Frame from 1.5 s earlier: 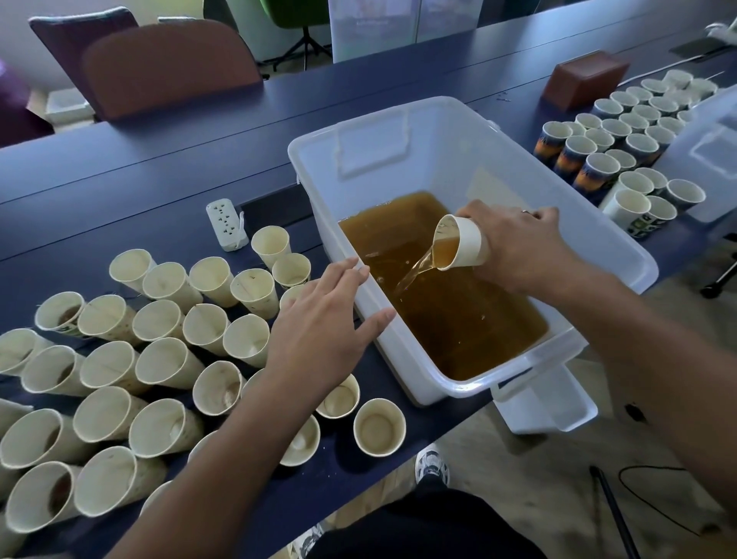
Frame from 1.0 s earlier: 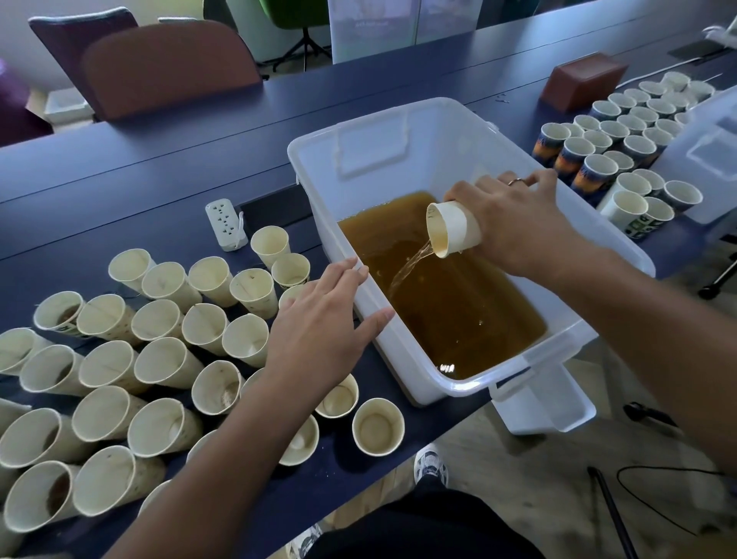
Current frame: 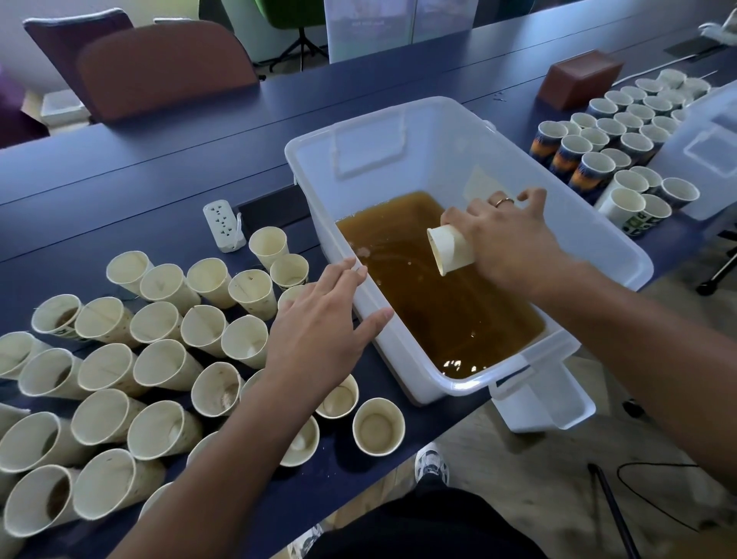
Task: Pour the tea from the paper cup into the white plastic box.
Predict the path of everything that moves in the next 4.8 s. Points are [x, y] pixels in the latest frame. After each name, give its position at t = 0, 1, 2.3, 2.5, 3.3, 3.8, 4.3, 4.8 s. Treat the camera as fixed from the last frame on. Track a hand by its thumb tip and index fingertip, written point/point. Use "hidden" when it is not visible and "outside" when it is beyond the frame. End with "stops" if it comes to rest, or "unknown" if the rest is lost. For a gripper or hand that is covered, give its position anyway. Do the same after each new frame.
white paper cup: [451, 248] [316, 253] outside outside outside outside outside hidden
white paper cup: [43, 500] [43, 500] [43, 500] [43, 500] [40, 505] outside [195, 370] [418, 235]
left hand: [391, 303]/[365, 259] [261, 255]/[267, 264] outside [3, 506]/outside outside outside [81, 389]/[86, 410] [324, 313]/[326, 297]
right hand: [479, 250]/[451, 211] [312, 305]/[315, 218] [64, 549]/[66, 552] [75, 548]/[78, 553] [63, 482]/[54, 474] outside/[10, 449] [157, 430]/[180, 362] [393, 281]/[411, 216]

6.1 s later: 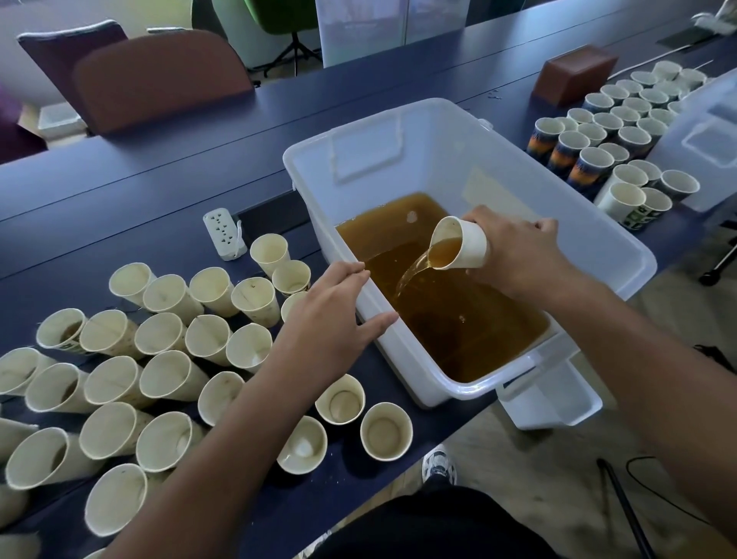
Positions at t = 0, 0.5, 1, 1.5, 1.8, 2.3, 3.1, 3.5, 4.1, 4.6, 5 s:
white paper cup: [458, 244] [446, 249] [435, 247] [428, 246] [426, 251] [412, 222] outside outside [53, 521] stops
white paper cup: [45, 459] [45, 459] [45, 459] [45, 459] [45, 459] [45, 459] [45, 459] [45, 459] [45, 459] [52, 457] outside
left hand: [396, 307]/[368, 258] [396, 306]/[368, 257] [398, 305]/[370, 255] [398, 304]/[370, 257] [397, 304]/[371, 256] [358, 279]/[343, 243] [1, 539]/outside outside outside [8, 464]/[19, 477] outside
right hand: [467, 266]/[466, 224] [463, 266]/[453, 221] [469, 248]/[438, 211] [460, 242]/[428, 209] [458, 248]/[426, 213] [408, 255]/[414, 196] outside/[10, 494] outside/[9, 486] [25, 501]/[57, 481] [76, 447]/[78, 437] [73, 457]/[62, 431]

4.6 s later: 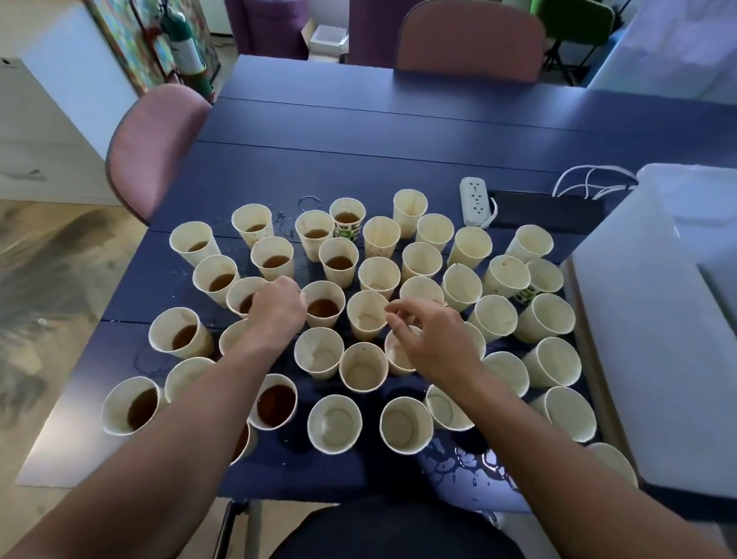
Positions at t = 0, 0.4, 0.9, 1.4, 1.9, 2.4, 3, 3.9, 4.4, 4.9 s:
white paper cup: [322, 304] [332, 271] [526, 287] outside outside outside outside outside outside outside
left hand: [302, 291]/[299, 304] [302, 252]/[300, 264] [499, 255]/[494, 292] [698, 300]/[694, 304] outside outside outside outside/[733, 305] outside/[730, 304] outside/[734, 306]
right hand: [388, 315]/[385, 307] [391, 322]/[388, 298] [472, 319]/[515, 261] outside outside outside outside outside outside outside

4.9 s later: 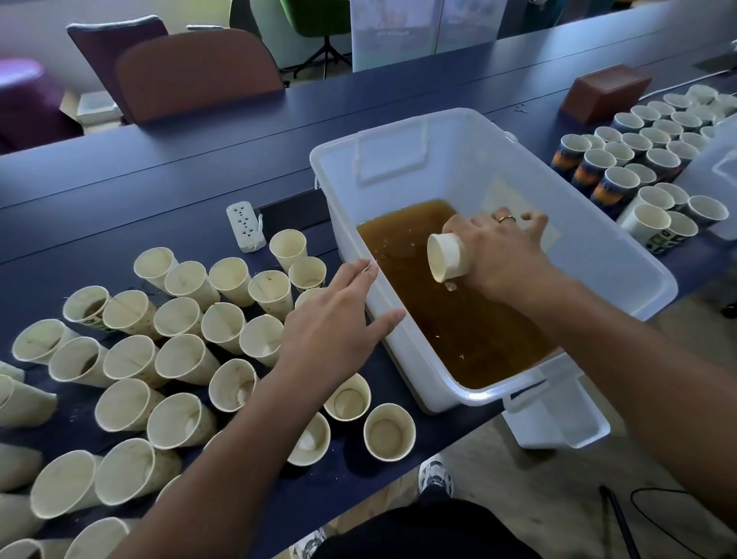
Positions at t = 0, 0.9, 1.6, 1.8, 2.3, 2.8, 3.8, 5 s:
white paper cup: [447, 257] [179, 409] [47, 427] [63, 428] stops
white paper cup: [79, 361] [79, 361] [79, 361] [79, 361] [81, 364] [36, 368] [293, 295] [470, 246]
left hand: [405, 302]/[376, 253] [129, 412]/[133, 417] outside [23, 434]/[27, 439] outside outside [251, 278]/[258, 301] [408, 304]/[368, 238]
right hand: [458, 276]/[450, 231] [173, 467]/[169, 378] [64, 351]/[81, 343] [63, 344]/[88, 340] [101, 345]/[104, 353] [41, 340]/[63, 357] [261, 345]/[281, 263] [466, 276]/[468, 228]

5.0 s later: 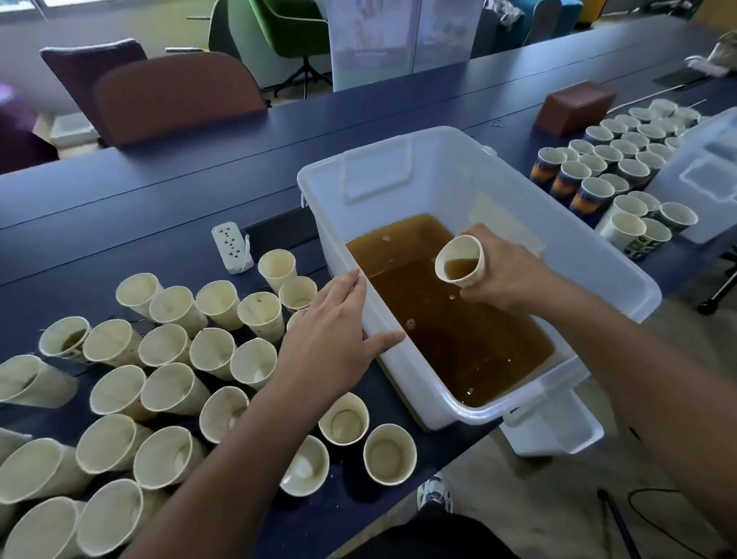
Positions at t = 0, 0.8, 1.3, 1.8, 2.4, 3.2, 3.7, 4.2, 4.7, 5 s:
white paper cup: [461, 262] [458, 259] [447, 252] [438, 249] [442, 295] [226, 398] [30, 393] [101, 402] [85, 405] [106, 397]
left hand: [404, 323]/[361, 259] [404, 325]/[363, 260] [403, 326]/[362, 261] [403, 325]/[363, 262] [405, 325]/[365, 261] [165, 397]/[168, 402] outside [33, 408]/[35, 413] [15, 419]/[19, 406] [15, 424]/[20, 405]
right hand: [458, 291]/[458, 244] [465, 272]/[454, 231] [473, 259]/[443, 219] [467, 257]/[438, 214] [459, 309]/[436, 261] [182, 454]/[191, 371] [112, 375]/[92, 339] [83, 342]/[75, 332] [45, 322]/[65, 312] [93, 321]/[90, 330]

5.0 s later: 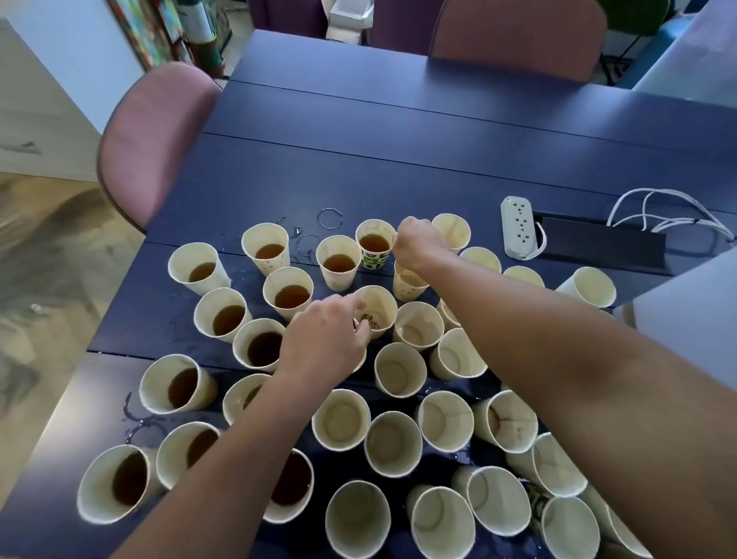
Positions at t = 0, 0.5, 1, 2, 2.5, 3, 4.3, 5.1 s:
green patterned paper cup: [375, 243] [384, 228] [497, 227] outside outside outside outside outside
left hand: [367, 314]/[364, 294] [356, 316]/[355, 302] [474, 306]/[440, 258] outside outside outside outside outside
right hand: [409, 240]/[405, 248] [410, 218]/[414, 231] [541, 197]/[544, 225] outside outside outside outside outside

